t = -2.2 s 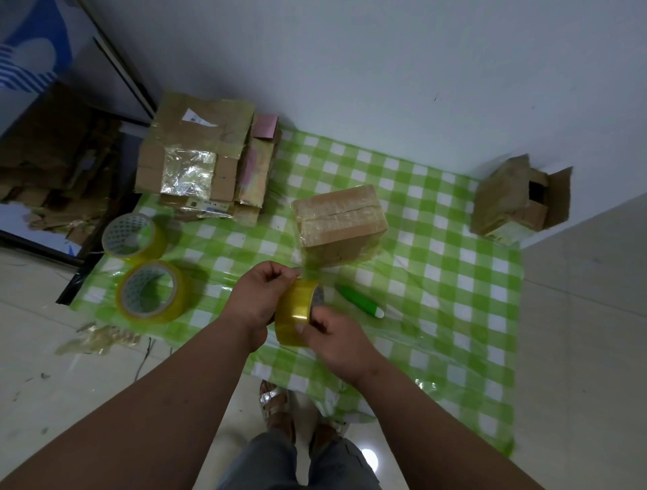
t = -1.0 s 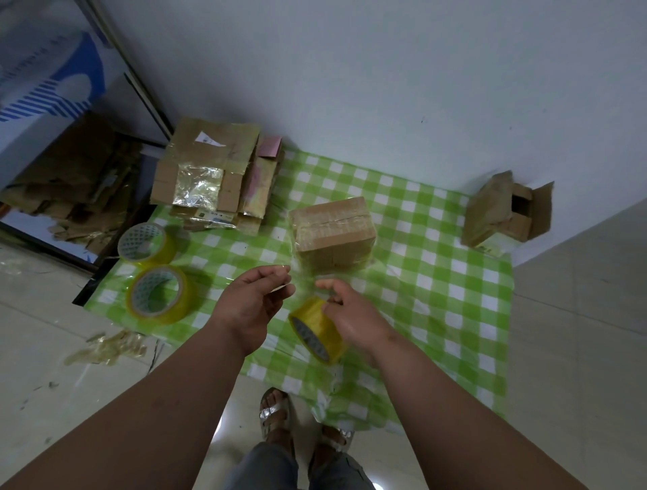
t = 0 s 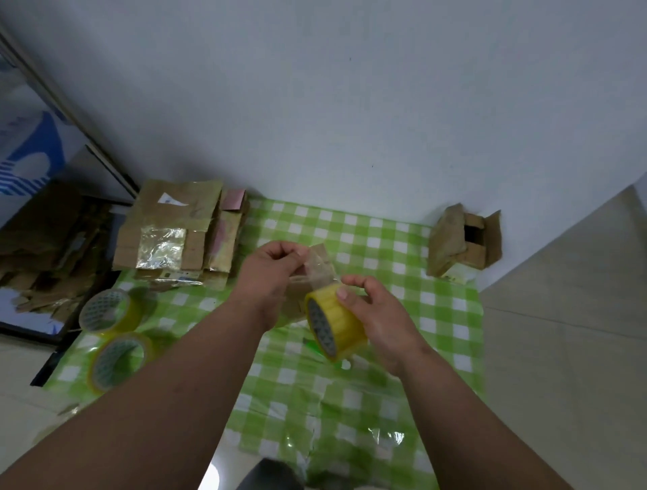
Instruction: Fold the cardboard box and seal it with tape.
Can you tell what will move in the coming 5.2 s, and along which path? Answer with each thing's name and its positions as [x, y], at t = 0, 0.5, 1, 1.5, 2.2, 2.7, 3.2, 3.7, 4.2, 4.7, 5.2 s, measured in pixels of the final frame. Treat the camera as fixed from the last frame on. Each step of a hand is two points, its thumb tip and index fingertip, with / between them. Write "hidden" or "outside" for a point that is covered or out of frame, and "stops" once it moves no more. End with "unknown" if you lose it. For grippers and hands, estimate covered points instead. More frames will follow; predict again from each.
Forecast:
yellowish clear tape roll: [335, 321] [342, 292] [347, 311] [351, 325] [350, 328] [347, 326] [343, 323] [333, 307] [333, 305] [319, 321] [306, 332]
small brown cardboard box: [306, 282] [306, 282] [306, 282] [306, 282] [306, 282] [300, 286] [303, 284] [302, 283] [303, 272] [291, 263] [287, 269]
left hand: [305, 251]/[305, 254] [327, 219]/[321, 215] [309, 211]/[301, 208] [306, 216]/[301, 214] [311, 236]/[308, 231] [296, 246]/[304, 244] [329, 258]/[322, 244] [334, 277]/[319, 242] [333, 289]/[321, 241] [316, 284]/[314, 236] [310, 284]/[318, 241]
right hand: [336, 288]/[338, 281] [348, 280]/[342, 274] [353, 277]/[358, 311] [344, 286]/[358, 317] [342, 292]/[355, 320] [341, 297]/[356, 320] [338, 294]/[352, 315] [340, 292]/[341, 282] [331, 290]/[326, 279] [316, 322]/[331, 299] [303, 328]/[306, 332]

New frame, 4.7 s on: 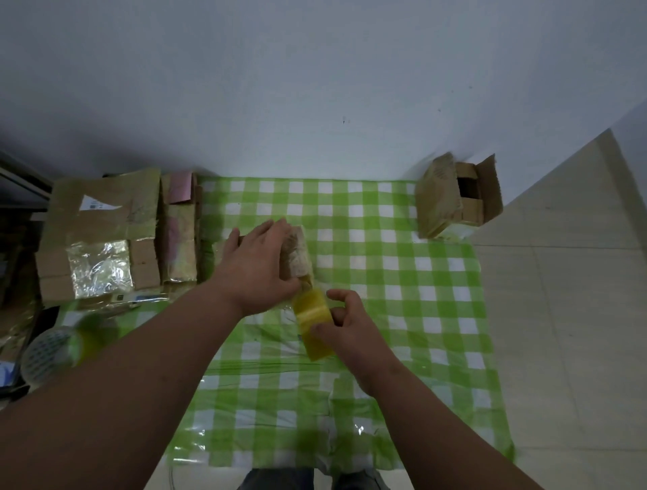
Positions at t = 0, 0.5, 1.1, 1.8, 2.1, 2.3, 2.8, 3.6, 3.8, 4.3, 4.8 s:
yellowish clear tape roll: [314, 323] [303, 341] [304, 370] [310, 369] [308, 371] [307, 372] [310, 369] [311, 370] [311, 370] [311, 367] [311, 364]
small brown cardboard box: [268, 263] [265, 270] [266, 271] [262, 277] stops
green utility knife: hidden hidden hidden [337, 351] [333, 342] [333, 343] [349, 328] [312, 319] [308, 320] [304, 317] [350, 320]
left hand: [303, 281]/[290, 222] [296, 282]/[295, 229] [284, 283]/[291, 249] [304, 337]/[298, 321] [298, 341]/[298, 334] [299, 342]/[300, 337] [301, 330]/[303, 339] [305, 328]/[302, 340] [307, 329]/[304, 342] [306, 326]/[303, 339] [304, 332]/[301, 339]
right hand: [312, 326]/[324, 293] [299, 338]/[302, 340] [305, 366]/[302, 369] [343, 353]/[341, 365] [338, 348]/[333, 337] [340, 347]/[338, 337] [360, 342]/[366, 340] [320, 315]/[320, 309] [316, 313]/[321, 313] [310, 310]/[320, 313] [360, 313]/[358, 316]

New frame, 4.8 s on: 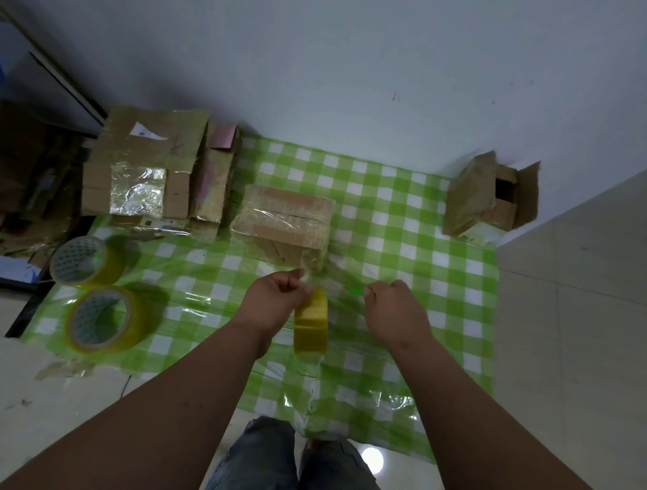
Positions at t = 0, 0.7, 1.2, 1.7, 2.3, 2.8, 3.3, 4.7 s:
yellowish clear tape roll: [311, 321] [313, 320] [313, 321] [324, 323] [332, 298] [320, 290] [329, 312] [304, 343]
green utility knife: [357, 291] [374, 316] stops
left hand: [311, 290]/[307, 295] [307, 280]/[305, 279] [318, 261]/[323, 213] [321, 248]/[316, 205] [315, 253]/[316, 204] [305, 248]/[317, 206] [312, 263]/[308, 247] [282, 313]/[281, 324]
right hand: [368, 288]/[365, 292] [310, 281]/[313, 292] [314, 279]/[315, 291] [323, 283]/[325, 294] [338, 253]/[328, 252] [330, 253]/[329, 263] [336, 271]/[336, 285] [280, 350]/[320, 291]

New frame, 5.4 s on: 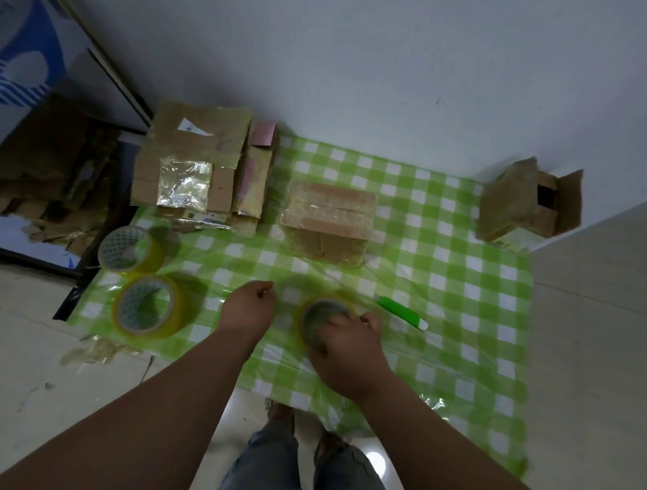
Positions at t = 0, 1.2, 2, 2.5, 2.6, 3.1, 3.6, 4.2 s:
left hand: [270, 288]/[270, 281] [300, 187]/[299, 180] [300, 244]/[291, 177] [296, 234]/[301, 173] [295, 235]/[300, 173] [296, 237]/[298, 172] [289, 239]/[300, 178] [307, 203]/[296, 177]
right hand: [309, 343]/[314, 337] [359, 205]/[374, 195] [336, 247]/[371, 187] [355, 250]/[372, 192] [359, 251]/[375, 194] [366, 251]/[372, 192] [365, 251]/[377, 195] [361, 218]/[383, 198]

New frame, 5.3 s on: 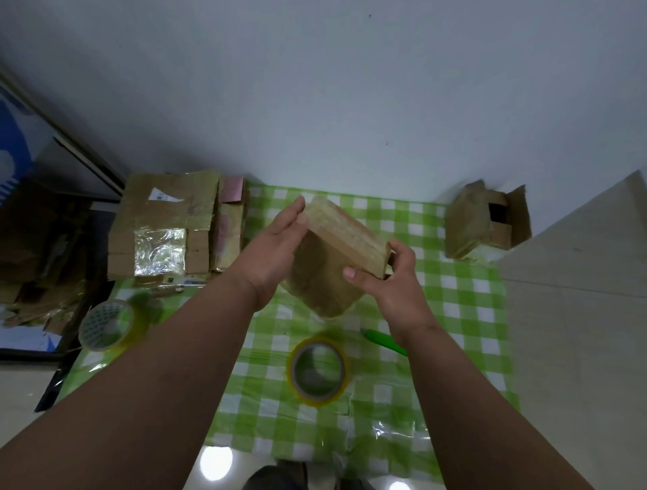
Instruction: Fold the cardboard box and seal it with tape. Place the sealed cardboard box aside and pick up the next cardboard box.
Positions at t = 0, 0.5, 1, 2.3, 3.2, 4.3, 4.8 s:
small brown cardboard box: [334, 256] [356, 289] [405, 285] [430, 213] [443, 215] stops
left hand: [303, 212]/[304, 194] [359, 237]/[354, 208] [398, 250]/[371, 237] [425, 214]/[417, 207] [398, 232]/[388, 204] [118, 279]/[106, 237] [100, 218]/[102, 227]
right hand: [343, 271]/[384, 240] [403, 286]/[404, 268] [483, 294]/[446, 303] [455, 250]/[468, 243] [415, 269]/[429, 250] [196, 262]/[212, 235] [181, 237]/[182, 214]

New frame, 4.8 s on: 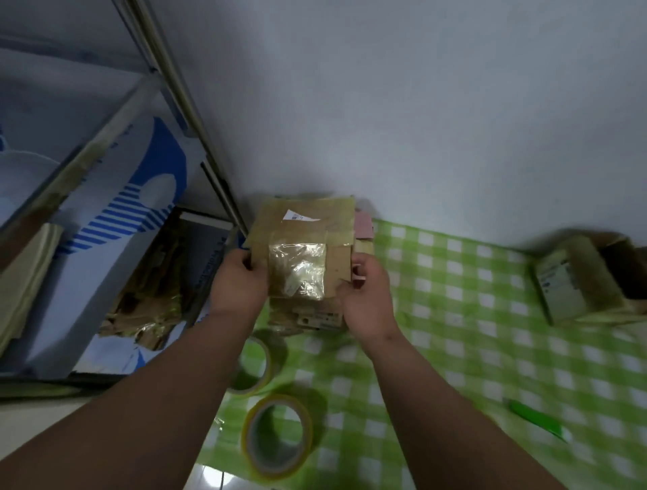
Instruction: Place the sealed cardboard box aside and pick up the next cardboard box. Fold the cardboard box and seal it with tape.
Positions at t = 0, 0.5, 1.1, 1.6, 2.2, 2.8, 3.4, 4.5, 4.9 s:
brown cardboard box with shiny tape patch and torn label: [301, 249] [336, 249] [461, 306] [506, 332] [468, 341] [468, 329] [468, 318] [464, 325] [463, 323]
left hand: [260, 254]/[258, 262] [272, 231]/[277, 232] [380, 300]/[395, 310] [497, 340]/[454, 327] [442, 319]/[429, 326] [443, 319]/[438, 315] [440, 312]/[435, 294] [444, 323]/[440, 296] [459, 338]/[437, 291]
right hand: [339, 283]/[341, 258] [394, 327]/[400, 272] [563, 395]/[565, 383] [578, 373]/[572, 367] [531, 363]/[546, 397] [508, 360]/[513, 326] [506, 358]/[503, 322] [513, 336]/[506, 310] [510, 339]/[497, 313]

